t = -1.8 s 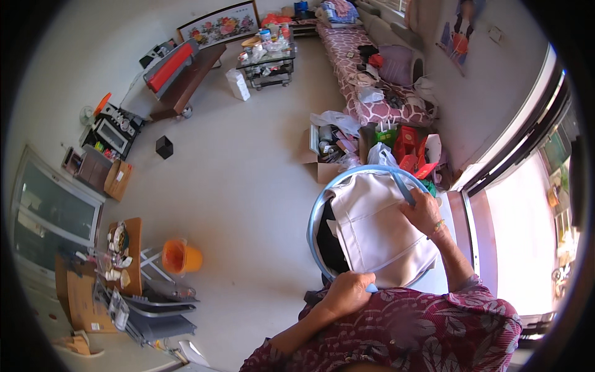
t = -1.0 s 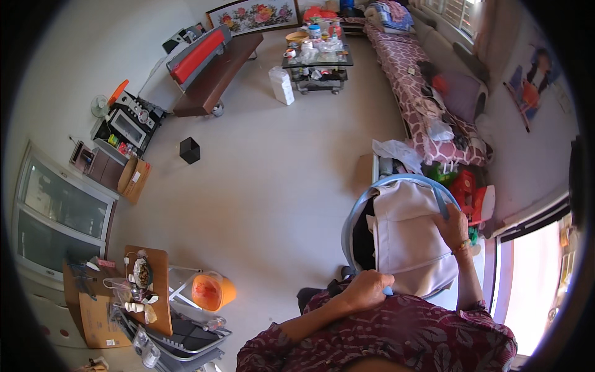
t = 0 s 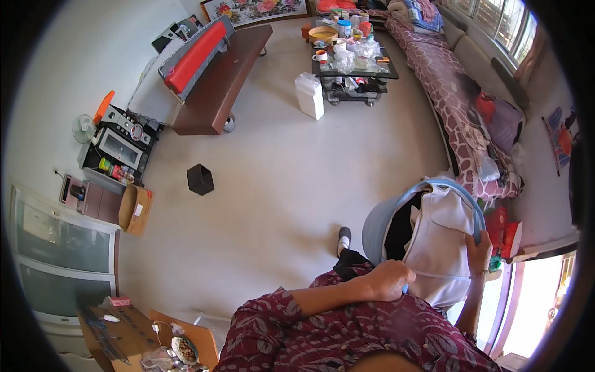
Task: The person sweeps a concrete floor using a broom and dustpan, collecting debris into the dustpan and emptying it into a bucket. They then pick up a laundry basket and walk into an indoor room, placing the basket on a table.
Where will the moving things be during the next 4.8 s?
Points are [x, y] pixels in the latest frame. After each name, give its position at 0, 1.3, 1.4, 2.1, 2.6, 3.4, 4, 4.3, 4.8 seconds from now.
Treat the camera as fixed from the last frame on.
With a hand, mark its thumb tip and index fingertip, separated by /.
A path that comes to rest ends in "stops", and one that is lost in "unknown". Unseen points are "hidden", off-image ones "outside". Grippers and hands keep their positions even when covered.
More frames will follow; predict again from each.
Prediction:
light blue laundry basket with clothes: [425, 240] [298, 75] [289, 64] [262, 39] [266, 27] [262, 14] [252, 11] [242, 11] [236, 24]
left hand: [401, 286]/[401, 284] [266, 84]/[266, 82] [260, 73]/[261, 71] [242, 40]/[243, 39] [245, 26]/[245, 25] [247, 13]/[247, 12] [243, 10]/[243, 9] [241, 9]/[243, 8] [241, 19]/[240, 19]
right hand: [470, 235]/[478, 237] [326, 57]/[334, 56] [314, 46]/[321, 45] [279, 24]/[284, 23] [285, 15]/[289, 14] [275, 3]/[279, 3] outside outside/[243, 0] [230, 19]/[230, 19]

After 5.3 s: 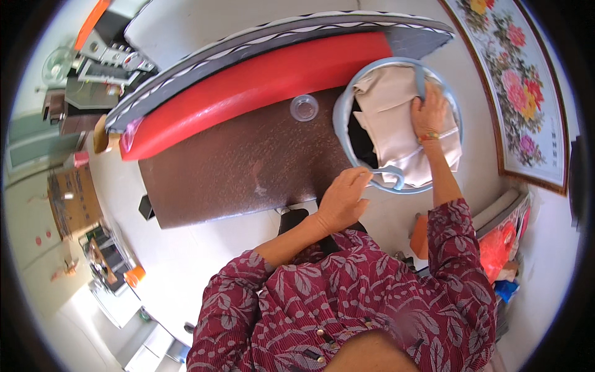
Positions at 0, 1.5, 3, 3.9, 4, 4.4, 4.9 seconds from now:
clear plastic cup: [304, 108] [304, 108] [188, 209] [252, 312] [258, 312] [305, 308] [315, 305]
left hand: [365, 200]/[370, 177] [272, 271]/[274, 270] [249, 258]/[243, 253] [262, 315]/[263, 314] [269, 315]/[271, 315] [309, 304]/[310, 304] [312, 297]/[313, 294]
right hand: [420, 98]/[430, 84] [316, 153]/[319, 144] [217, 223]/[201, 215] [220, 303]/[217, 307] [219, 302]/[216, 305] [220, 281]/[218, 281] [207, 267]/[203, 263]

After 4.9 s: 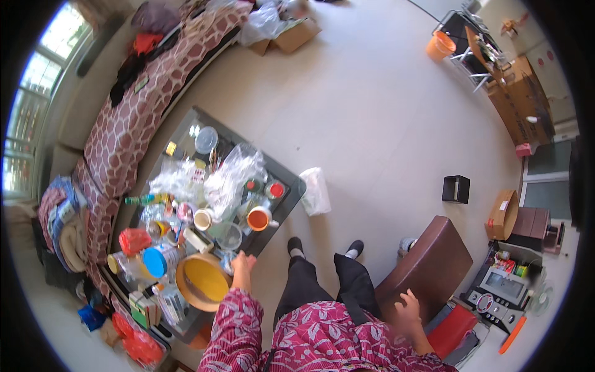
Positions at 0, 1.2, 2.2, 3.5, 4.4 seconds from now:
left hand: [242, 249]/[245, 253] [359, 148]/[350, 147] [402, 39]/[397, 41] [392, 0]/[389, 1] outside
right hand: [397, 305]/[402, 296] [458, 196]/[457, 194] [469, 96]/[468, 97] [451, 31]/[449, 32] [422, 9]/[420, 9]

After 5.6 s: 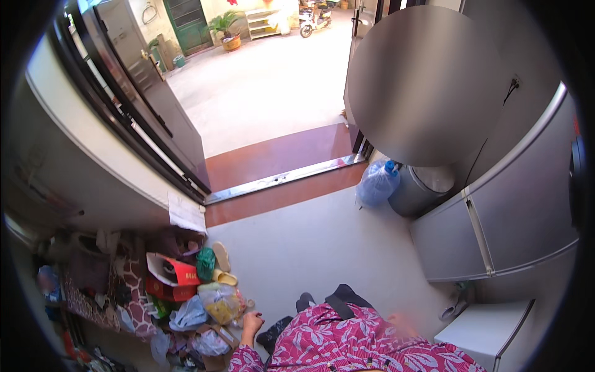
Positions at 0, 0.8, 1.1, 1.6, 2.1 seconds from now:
left hand: [263, 319]/[261, 315] [265, 241]/[265, 241] [255, 221]/[258, 223] [235, 184]/[239, 183] [243, 180]/[246, 181]
right hand: [388, 326]/[388, 319] [379, 198]/[375, 197] [369, 196]/[370, 194] [362, 186]/[363, 189] [352, 162]/[352, 164]

